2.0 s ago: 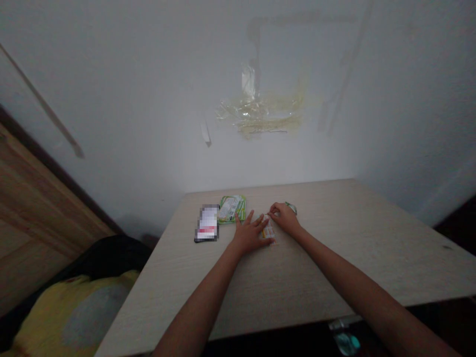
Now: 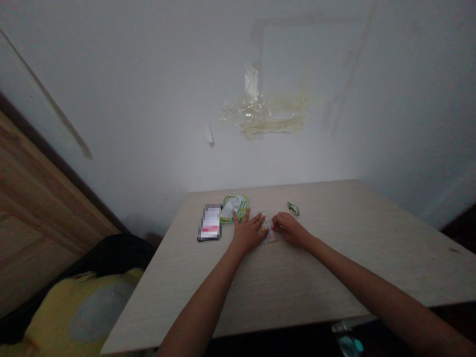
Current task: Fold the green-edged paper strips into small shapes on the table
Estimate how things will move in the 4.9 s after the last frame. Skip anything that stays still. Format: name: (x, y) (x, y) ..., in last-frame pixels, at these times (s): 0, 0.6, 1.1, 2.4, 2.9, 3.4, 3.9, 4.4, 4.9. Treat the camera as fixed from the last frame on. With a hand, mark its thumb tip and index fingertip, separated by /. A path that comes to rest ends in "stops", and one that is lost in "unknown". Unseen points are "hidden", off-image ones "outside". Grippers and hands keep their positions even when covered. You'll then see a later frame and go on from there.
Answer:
green-edged white paper sheet: (269, 229) (269, 228) (269, 229) (271, 231) (271, 224) (271, 222) (269, 225) (266, 222) (266, 220)
left hand: (269, 230)/(267, 216) (269, 230)/(268, 216) (268, 230)/(268, 216) (268, 229)/(266, 227) (268, 231)/(262, 207) (267, 232)/(270, 227) (267, 241)/(266, 225) (265, 234)/(264, 228) (262, 229)/(262, 227)
right hand: (278, 228)/(276, 230) (278, 236)/(279, 237) (281, 235)/(281, 234) (281, 232)/(277, 227) (282, 225)/(278, 215) (285, 229)/(275, 222) (281, 230)/(273, 225) (279, 223)/(271, 225) (287, 228)/(274, 223)

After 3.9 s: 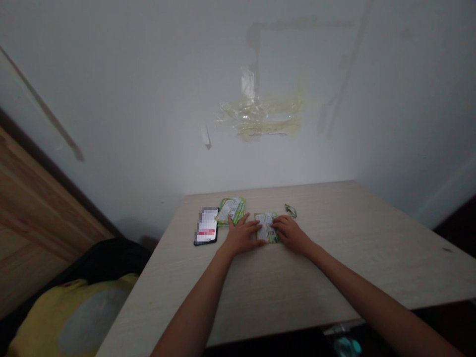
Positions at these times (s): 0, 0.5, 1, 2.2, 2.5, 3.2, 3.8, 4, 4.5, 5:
left hand: (264, 243)/(263, 227) (262, 237)/(261, 230) (260, 232)/(260, 229) (259, 228)/(263, 222) (262, 231)/(264, 225) stops
right hand: (279, 232)/(270, 227) (276, 225)/(268, 227) (285, 230)/(272, 226) (273, 226)/(268, 222) (272, 231)/(268, 227) (269, 231)/(267, 230) (270, 231)/(269, 231) (273, 232)/(269, 232) (269, 224)/(270, 222) (266, 223)/(269, 222)

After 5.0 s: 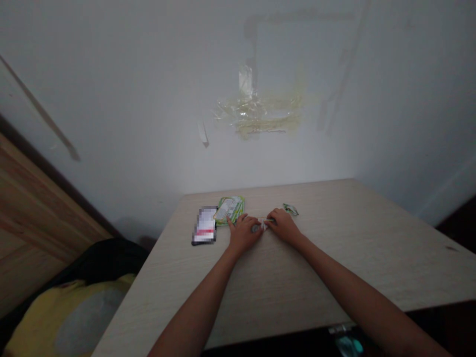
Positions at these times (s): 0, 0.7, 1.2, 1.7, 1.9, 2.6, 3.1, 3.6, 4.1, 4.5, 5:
right hand: (266, 222)/(269, 221) (266, 222)/(269, 221) (266, 222)/(268, 220) (265, 222)/(268, 220) (266, 222)/(268, 220) (266, 222)/(268, 219) (266, 221)/(269, 218) (268, 225)/(269, 219) (267, 225)/(269, 220) (267, 226)/(269, 220) (278, 229)/(272, 227)

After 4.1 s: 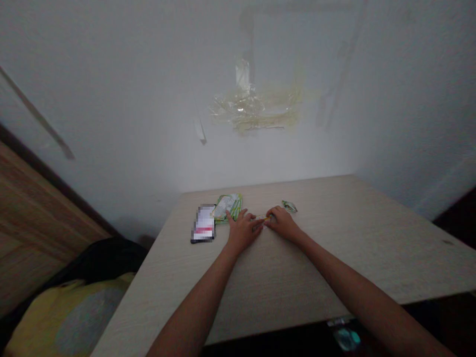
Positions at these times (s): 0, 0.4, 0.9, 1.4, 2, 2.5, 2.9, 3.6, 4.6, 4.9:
right hand: (266, 222)/(268, 217) (266, 223)/(268, 217) (277, 226)/(271, 224) (273, 226)/(269, 227) (273, 227)/(269, 228) (273, 228)/(269, 229) (273, 227)/(269, 229) (275, 223)/(273, 222) (280, 217)/(277, 216) (282, 218)/(278, 217)

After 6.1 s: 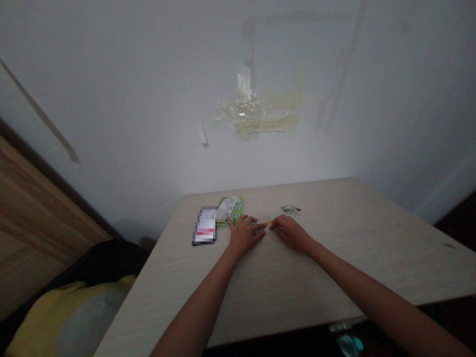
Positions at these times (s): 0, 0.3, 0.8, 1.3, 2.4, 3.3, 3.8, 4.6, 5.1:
right hand: (277, 229)/(273, 229) (276, 231)/(271, 233) (276, 232)/(270, 234) (277, 228)/(272, 228) (281, 221)/(277, 221) (278, 229)/(273, 229) (277, 232)/(271, 234) (280, 221)/(277, 220) (281, 221)/(276, 221)

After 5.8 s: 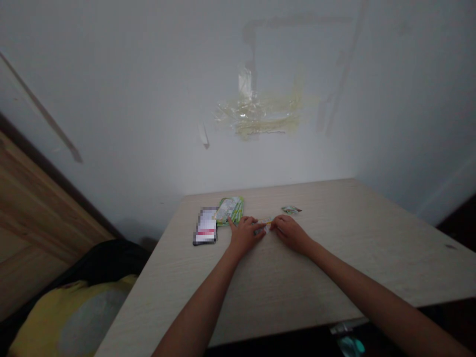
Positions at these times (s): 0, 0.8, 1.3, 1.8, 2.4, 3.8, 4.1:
left hand: (265, 232)/(267, 225) (264, 232)/(266, 225) (261, 236)/(263, 227) (261, 236)/(261, 233) (261, 236)/(260, 237) (260, 227)/(259, 223) (262, 232)/(261, 233)
right hand: (277, 228)/(272, 230) (279, 228)/(272, 229) (274, 232)/(266, 229) (274, 233)/(266, 230) (274, 234)/(267, 231) stops

